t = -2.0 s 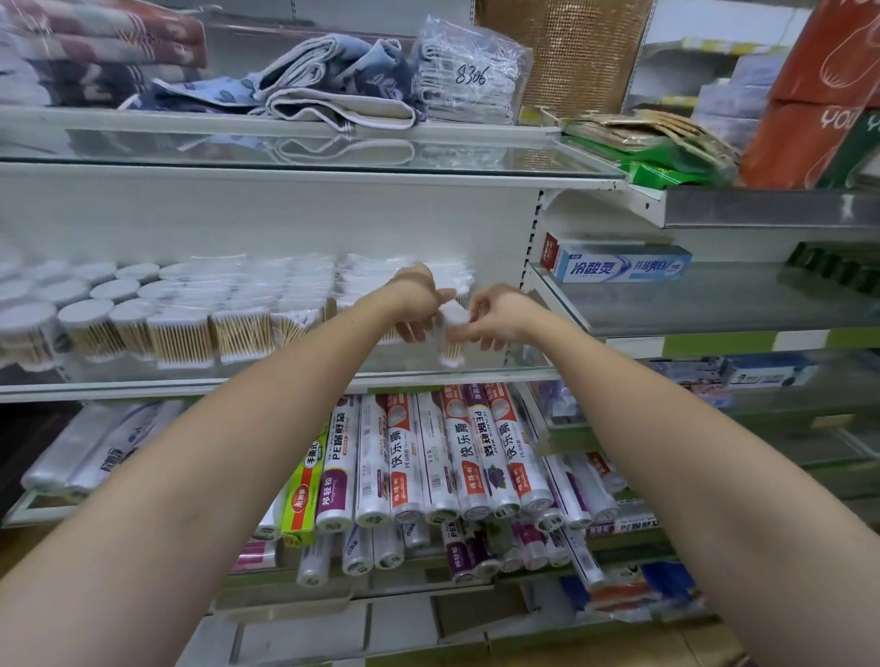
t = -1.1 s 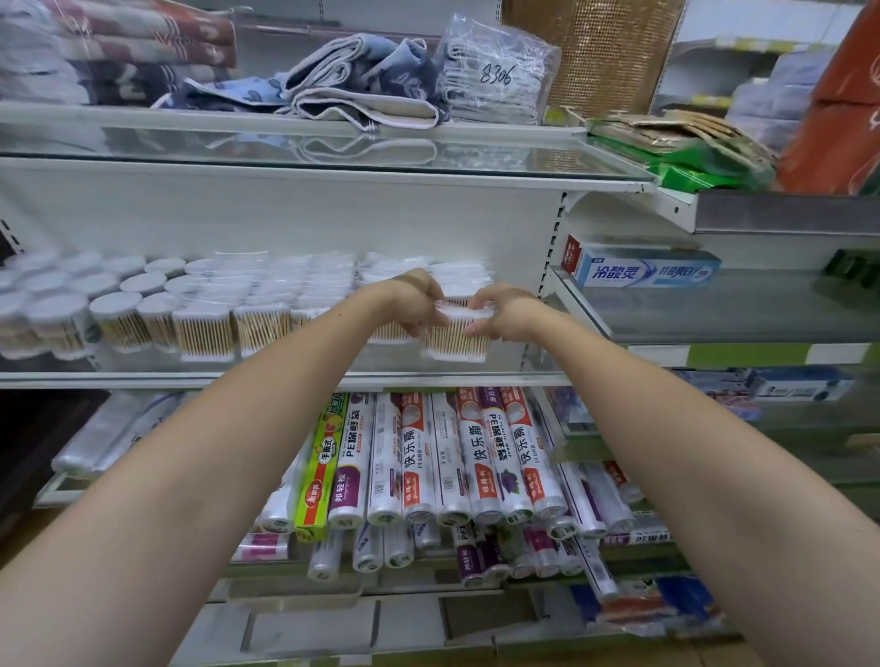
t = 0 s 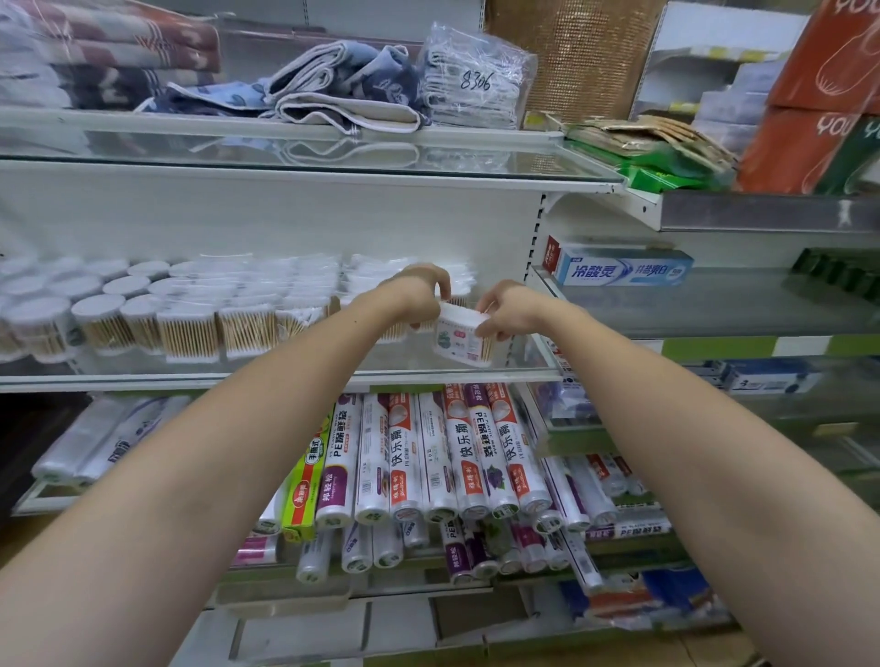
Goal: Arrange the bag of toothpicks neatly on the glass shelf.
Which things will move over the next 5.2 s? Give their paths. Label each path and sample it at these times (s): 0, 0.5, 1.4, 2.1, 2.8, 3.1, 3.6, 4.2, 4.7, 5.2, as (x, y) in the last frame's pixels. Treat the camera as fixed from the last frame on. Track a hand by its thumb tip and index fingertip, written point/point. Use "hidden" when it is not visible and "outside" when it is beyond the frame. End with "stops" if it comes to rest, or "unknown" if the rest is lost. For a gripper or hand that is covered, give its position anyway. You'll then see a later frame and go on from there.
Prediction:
wide bag of wooden swabs: (463, 336) (453, 331) (444, 322) stops
left hand: (428, 309)/(447, 303) (461, 291)/(444, 321) (422, 308)/(429, 297) (370, 283)/(372, 278) outside outside outside outside outside outside
right hand: (479, 332)/(479, 322) (477, 309)/(474, 298) (462, 308)/(468, 303) (404, 296)/(404, 294) (70, 355)/(66, 357) outside outside outside outside outside

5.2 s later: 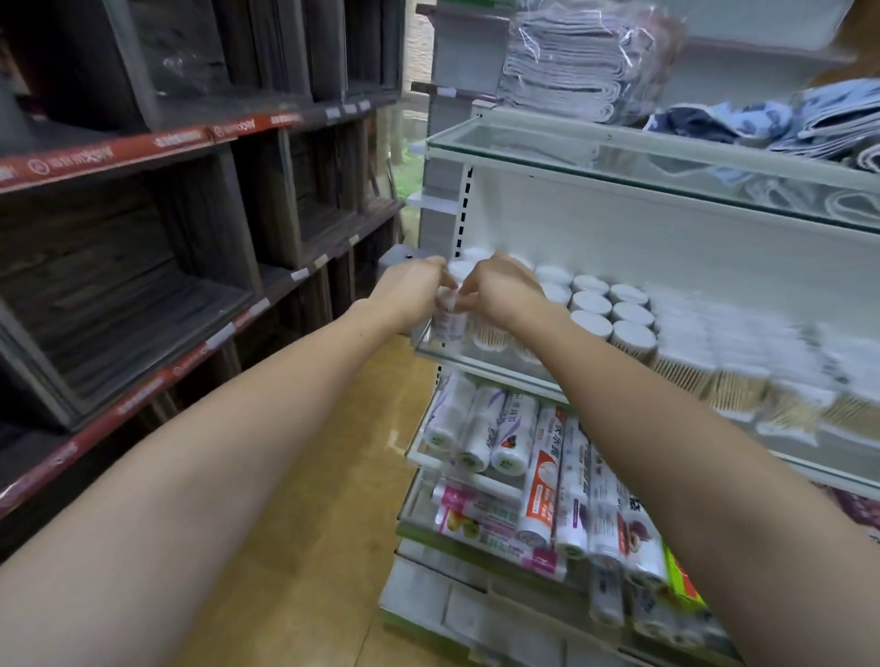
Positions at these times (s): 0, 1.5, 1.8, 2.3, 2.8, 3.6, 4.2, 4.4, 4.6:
large round swab tub: (488, 330) (493, 325) (497, 326) (500, 325) hidden hidden (514, 314) stops
large round swab tub: (527, 348) (527, 348) (527, 348) (540, 335) (544, 346) (541, 337) (548, 335) (551, 341) (572, 336)
left hand: (433, 301)/(450, 283) (490, 321)/(479, 284) (464, 305)/(485, 288) (483, 303)/(501, 291) (514, 316)/(535, 309) (514, 320)/(512, 308) (508, 306)/(522, 298) (554, 317)/(567, 299) (575, 322)/(587, 310)
right hand: (451, 300)/(462, 295) (510, 311)/(498, 300) (516, 313)/(510, 305) (545, 308)/(538, 303) (538, 323)/(547, 314) (535, 329)/(541, 312) (559, 298)/(562, 302) (605, 304)/(592, 303) (602, 335)/(594, 331)

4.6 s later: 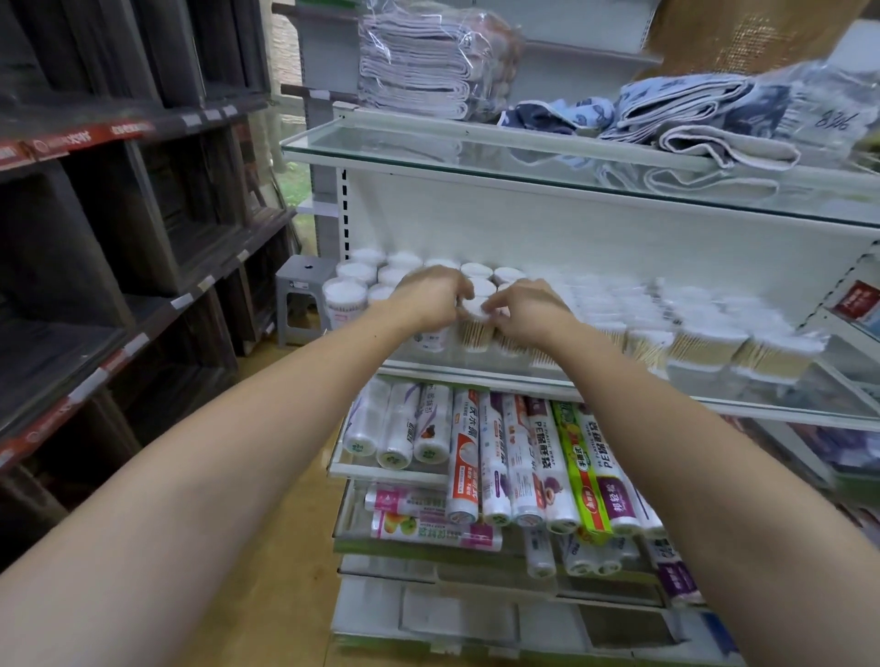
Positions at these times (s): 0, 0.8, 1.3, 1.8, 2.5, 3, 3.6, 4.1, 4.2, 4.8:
small bag of wooden swabs: (546, 355) (546, 355) (546, 355) (546, 355) (546, 355) (546, 355) (546, 355) (546, 355) (546, 355) (579, 340)
small round toothpick jar: (510, 341) (510, 341) (510, 341) (530, 332) (528, 337) (525, 331) (516, 328) (514, 327) (513, 327) hidden
left hand: (462, 307)/(472, 294) (456, 309)/(465, 312) (452, 319)/(468, 317) (477, 309)/(484, 317) (488, 322)/(502, 325) (480, 319)/(486, 323) (474, 311)/(483, 317) (478, 307)/(484, 314) (479, 305)/(482, 316) (536, 313)/(547, 304)
right hand: (489, 315)/(482, 313) (501, 312)/(484, 307) (506, 320)/(488, 320) (538, 322)/(524, 315) (533, 322)/(520, 327) (518, 315)/(529, 317) (506, 309)/(512, 307) (513, 317)/(510, 324) (517, 316)/(508, 321) (571, 322)/(566, 307)

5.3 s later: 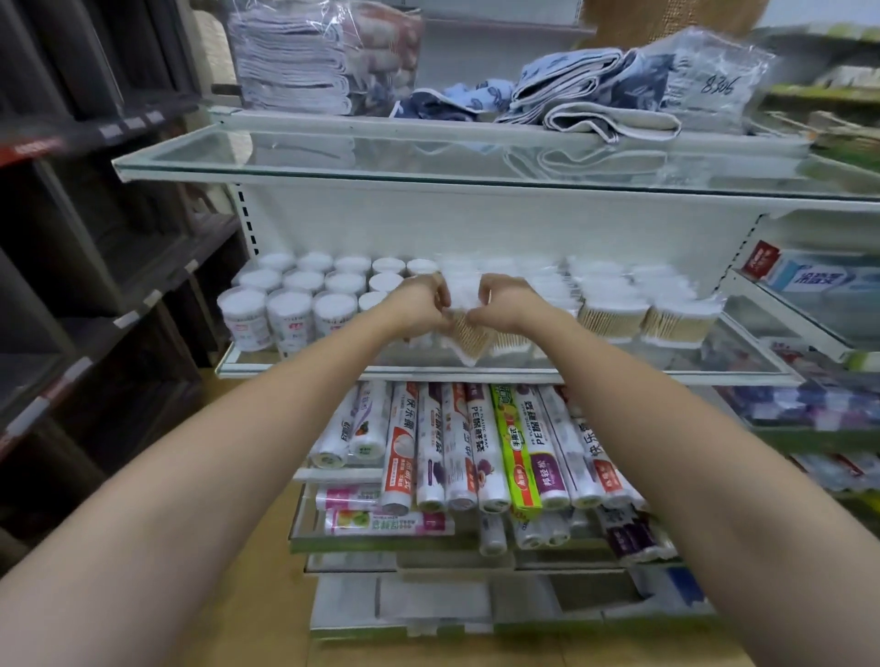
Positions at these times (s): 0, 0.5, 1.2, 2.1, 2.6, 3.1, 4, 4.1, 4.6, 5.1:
small bag of wooden swabs: (512, 340) (512, 340) (512, 340) (513, 318) (510, 326) (514, 328) (523, 326) (523, 327) (532, 324) (532, 324)
left hand: (456, 329)/(446, 308) (462, 324)/(448, 332) (442, 319)/(445, 291) (453, 321)/(452, 303) (490, 303)/(495, 304) (509, 310)/(502, 302) (499, 307)/(539, 287) (500, 309)/(535, 295) (565, 322)/(552, 310) (538, 304)/(547, 300)
right hand: (472, 314)/(484, 302) (483, 302)/(478, 319) (463, 309)/(474, 290) (507, 298)/(515, 282) (514, 305)/(535, 308) (551, 293)/(545, 294) (564, 319)/(565, 307) (560, 316)/(579, 315) (569, 302)/(570, 308) (565, 322)/(572, 309)

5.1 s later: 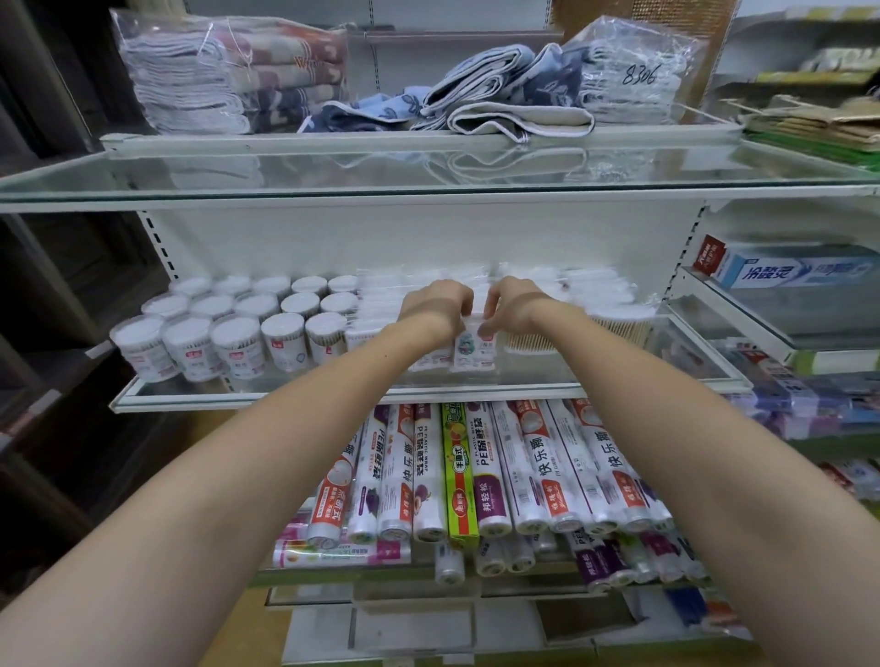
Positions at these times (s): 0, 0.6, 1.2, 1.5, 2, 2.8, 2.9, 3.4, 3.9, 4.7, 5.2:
wide bag of wooden swabs: (620, 326) (620, 326) (620, 326) hidden hidden (593, 334) (591, 333) (614, 345) (597, 335) (603, 332) (584, 330)
wide bag of wooden swabs: (529, 338) (547, 337) (569, 361) (577, 357) (572, 351) (558, 328) (557, 328) (532, 336) (587, 336) (697, 338) (697, 338)
left hand: (452, 317)/(463, 312) (485, 322)/(491, 308) (479, 313)/(494, 308) (508, 311)/(523, 307) (540, 330)/(543, 309) (515, 319)/(530, 302) (518, 317)/(530, 300) (541, 319)/(553, 308) (572, 324)/(585, 313) (617, 328)/(607, 332) (617, 296)/(597, 293)
right hand: (480, 335)/(489, 320) (516, 325)/(515, 301) (519, 328)/(535, 340) (558, 338)/(551, 313) (576, 335)/(551, 315) (592, 314)/(589, 295) (592, 319)/(591, 299) (588, 336)/(605, 331) (629, 336)/(615, 323) (654, 353)/(643, 318) (627, 329)/(625, 300)

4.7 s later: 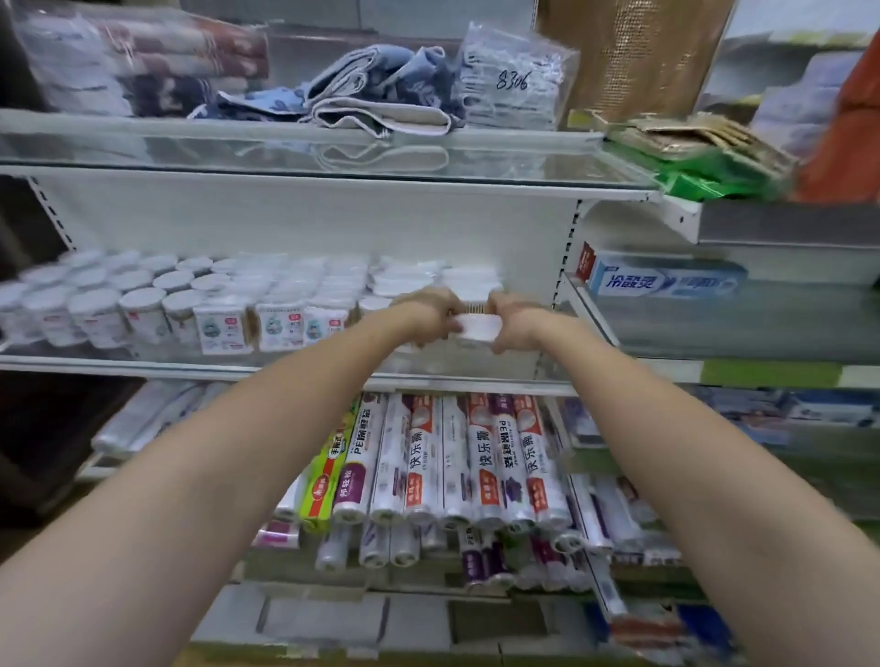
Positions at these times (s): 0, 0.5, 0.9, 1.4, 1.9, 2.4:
wide bag of wooden swabs: (476, 330) (464, 328) (463, 329) (454, 339) stops
wide bag of wooden swabs: (385, 308) (385, 308) (401, 327) (386, 318) (377, 312) (335, 321)
left hand: (460, 323)/(453, 327) (456, 291)/(443, 288) (425, 302)/(418, 307) (372, 307)/(382, 293) (385, 305)/(384, 294) (376, 300)/(379, 288)
right hand: (493, 350)/(491, 316) (473, 325)/(479, 298) (458, 313)/(458, 297) (397, 322)/(403, 296) (423, 296)/(416, 296) (390, 300)/(393, 301)

